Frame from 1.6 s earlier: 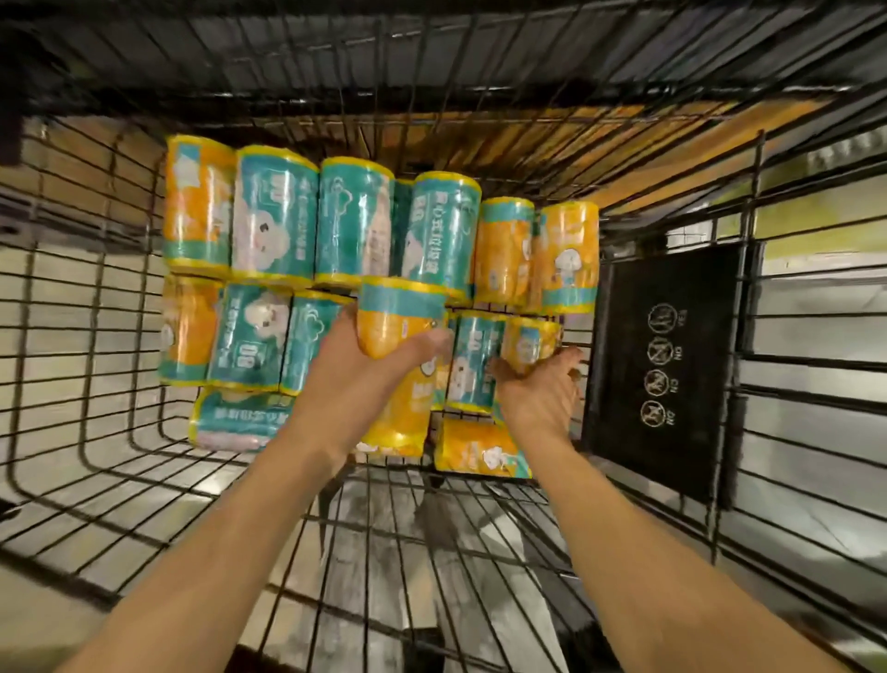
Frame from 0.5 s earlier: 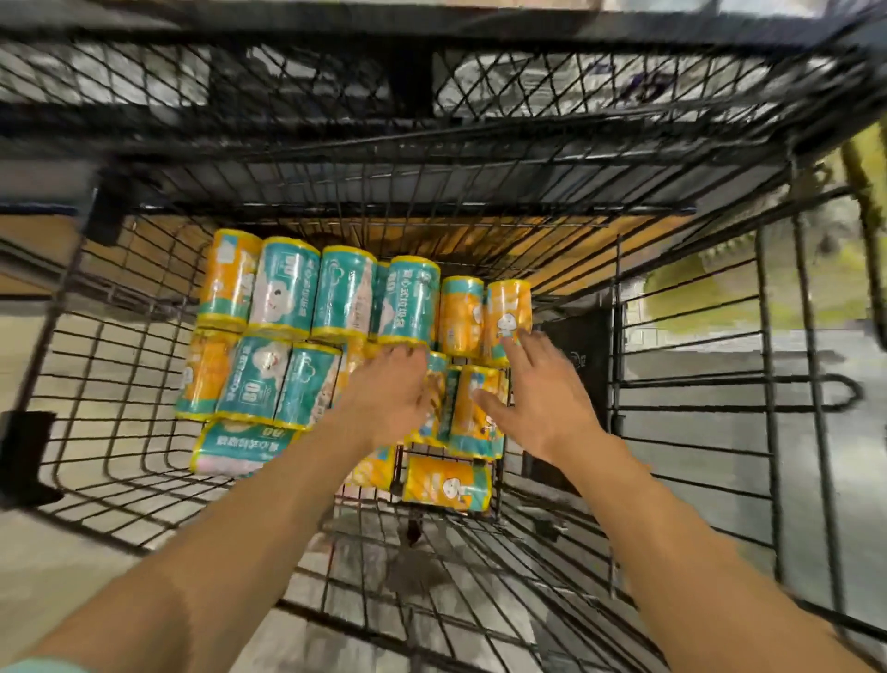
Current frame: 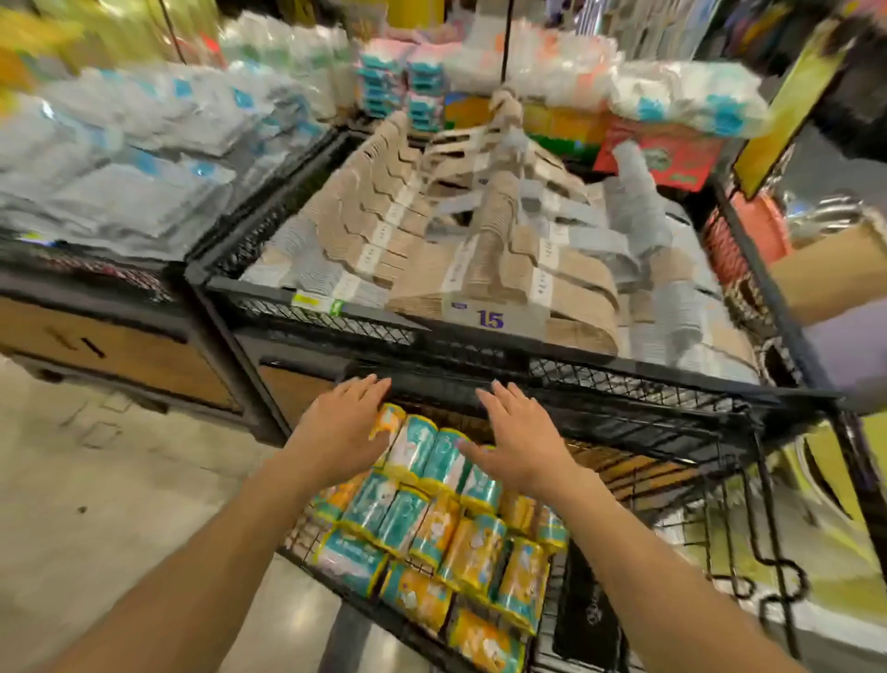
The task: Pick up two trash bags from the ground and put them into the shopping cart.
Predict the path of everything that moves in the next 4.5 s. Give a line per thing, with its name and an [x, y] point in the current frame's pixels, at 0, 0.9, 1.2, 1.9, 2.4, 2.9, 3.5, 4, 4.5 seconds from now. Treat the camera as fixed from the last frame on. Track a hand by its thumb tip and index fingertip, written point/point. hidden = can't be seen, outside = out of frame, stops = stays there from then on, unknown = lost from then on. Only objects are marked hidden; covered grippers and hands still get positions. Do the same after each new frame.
left hand: [392, 423]/[386, 369] outside outside outside outside outside outside outside outside
right hand: [455, 435]/[477, 381] outside outside outside outside outside outside outside outside

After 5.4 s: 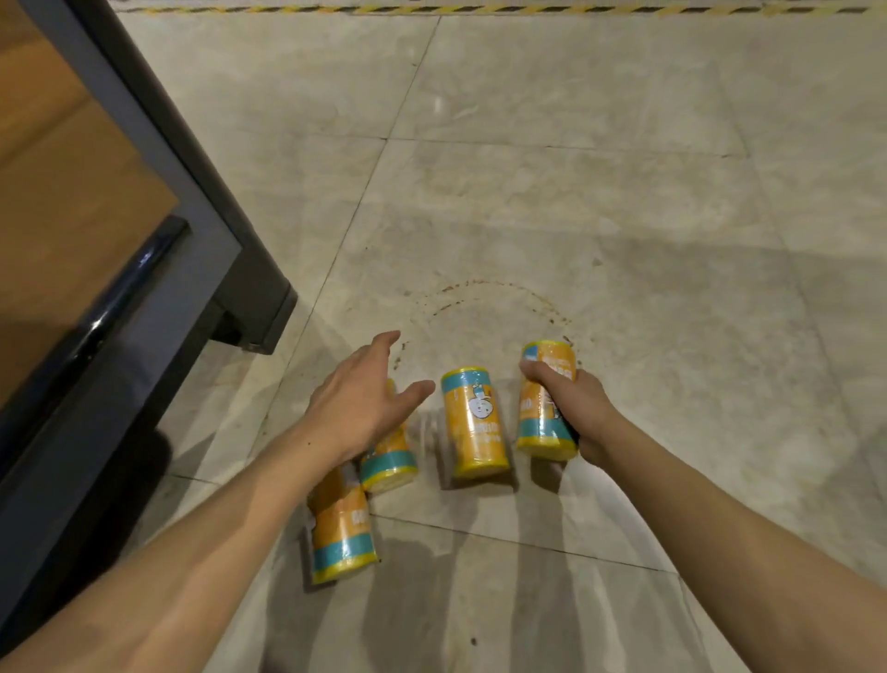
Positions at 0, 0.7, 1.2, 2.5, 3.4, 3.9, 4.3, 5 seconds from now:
orange trash bag roll with teal band: [547, 400] [671, 385] [662, 352] hidden hidden hidden hidden hidden
orange trash bag roll with teal band: [474, 423] [483, 418] [536, 326] hidden hidden hidden hidden hidden
left hand: [432, 379]/[394, 325] [529, 407]/[474, 403] [570, 310]/[552, 306] unknown
right hand: [515, 362]/[537, 378] [672, 336]/[630, 356] [663, 305]/[616, 319] unknown

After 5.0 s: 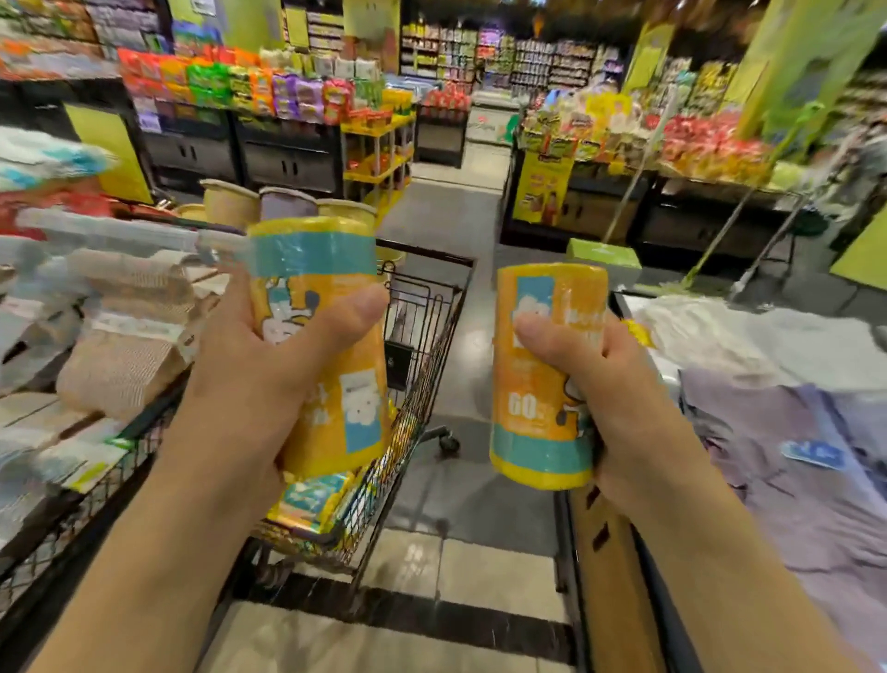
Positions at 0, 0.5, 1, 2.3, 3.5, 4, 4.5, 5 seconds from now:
orange trash bag roll with teal band: [547, 375] [539, 269] [456, 254] [344, 407] [346, 415] stops
orange trash bag roll with teal band: [322, 347] [423, 252] [392, 239] [316, 425] [324, 457] [337, 441] [346, 425] [346, 425]
left hand: [382, 309]/[342, 262] [459, 228]/[424, 222] [401, 234]/[366, 236] [316, 404]/[296, 426] [326, 438]/[307, 465] [327, 442]/[314, 454] [299, 368]/[254, 376] [293, 423]/[221, 474]
right hand: [514, 332]/[514, 310] [524, 237]/[524, 239] [437, 239]/[434, 243] [323, 404]/[336, 412] [321, 416]/[313, 401] [332, 401]/[312, 385] [322, 360]/[296, 346] [286, 392]/[211, 400]

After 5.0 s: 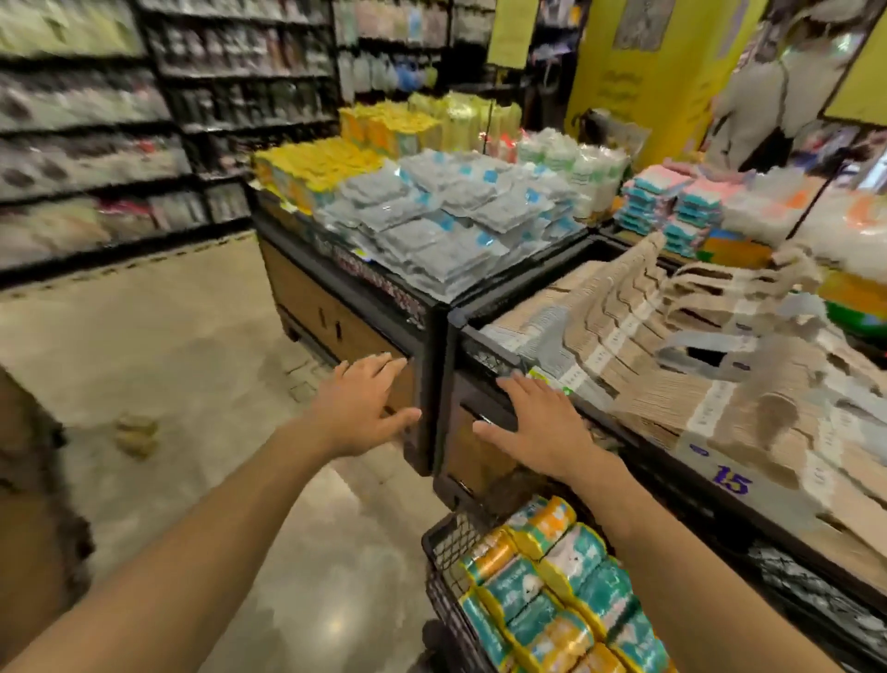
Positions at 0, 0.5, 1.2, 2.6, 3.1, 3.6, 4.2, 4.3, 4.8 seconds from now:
left hand: [423, 405]/[404, 354] [71, 393]/[28, 343] outside outside [21, 250]/outside [99, 388]/[77, 379] [110, 415]/[88, 409] [106, 421]/[84, 414] [92, 451]/[66, 449]
right hand: [474, 419]/[497, 373] [170, 369]/[197, 317] [63, 218]/[83, 185] outside/[7, 109] [44, 238]/[55, 223] [124, 370]/[130, 352] [127, 399]/[129, 382] [123, 405]/[125, 387] [108, 430]/[127, 418]

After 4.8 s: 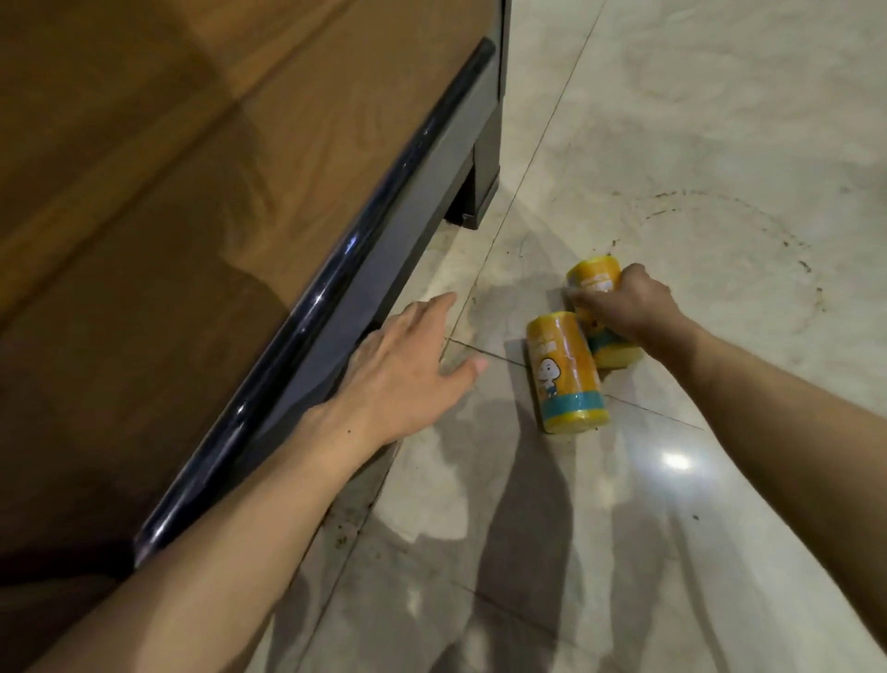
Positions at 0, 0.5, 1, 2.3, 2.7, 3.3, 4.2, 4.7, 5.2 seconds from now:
orange trash bag roll with teal band: [604, 311] [624, 297] [846, 303] hidden hidden hidden hidden hidden hidden
left hand: [488, 354]/[453, 278] [528, 361]/[487, 299] [622, 365]/[535, 345] unknown
right hand: [566, 287]/[620, 282] [598, 269]/[637, 277] [824, 264]/[835, 269] unknown

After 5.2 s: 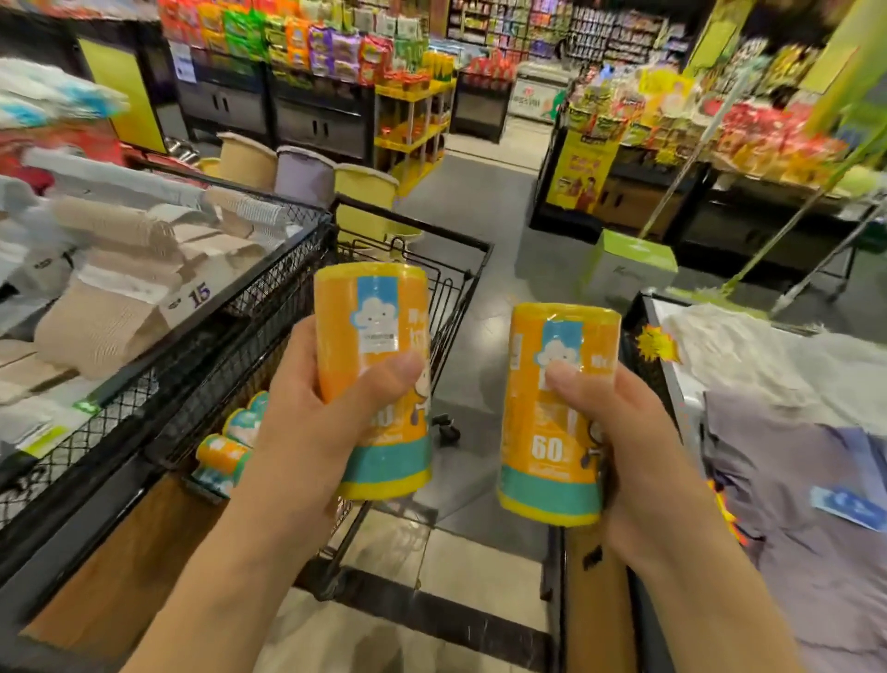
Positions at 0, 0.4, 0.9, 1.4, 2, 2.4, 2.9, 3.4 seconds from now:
orange trash bag roll with teal band: [559, 412] [460, 270] [355, 204] [311, 287] [299, 427] [298, 452] [298, 444] [298, 444]
orange trash bag roll with teal band: [374, 380] [340, 262] [266, 242] [256, 347] [264, 457] [266, 470] [268, 469] [271, 485]
left hand: [409, 377]/[386, 323] [368, 255]/[345, 234] [294, 223]/[240, 223] [263, 325]/[228, 340] [274, 438]/[252, 452] [275, 452]/[248, 467] [278, 453]/[251, 468] [277, 470]/[239, 496]
right hand: [551, 384]/[529, 360] [453, 259]/[446, 259] [339, 215]/[333, 216] [288, 290]/[286, 303] [269, 434]/[292, 425] [283, 463]/[294, 439] [285, 429]/[284, 419] [288, 419]/[277, 403]

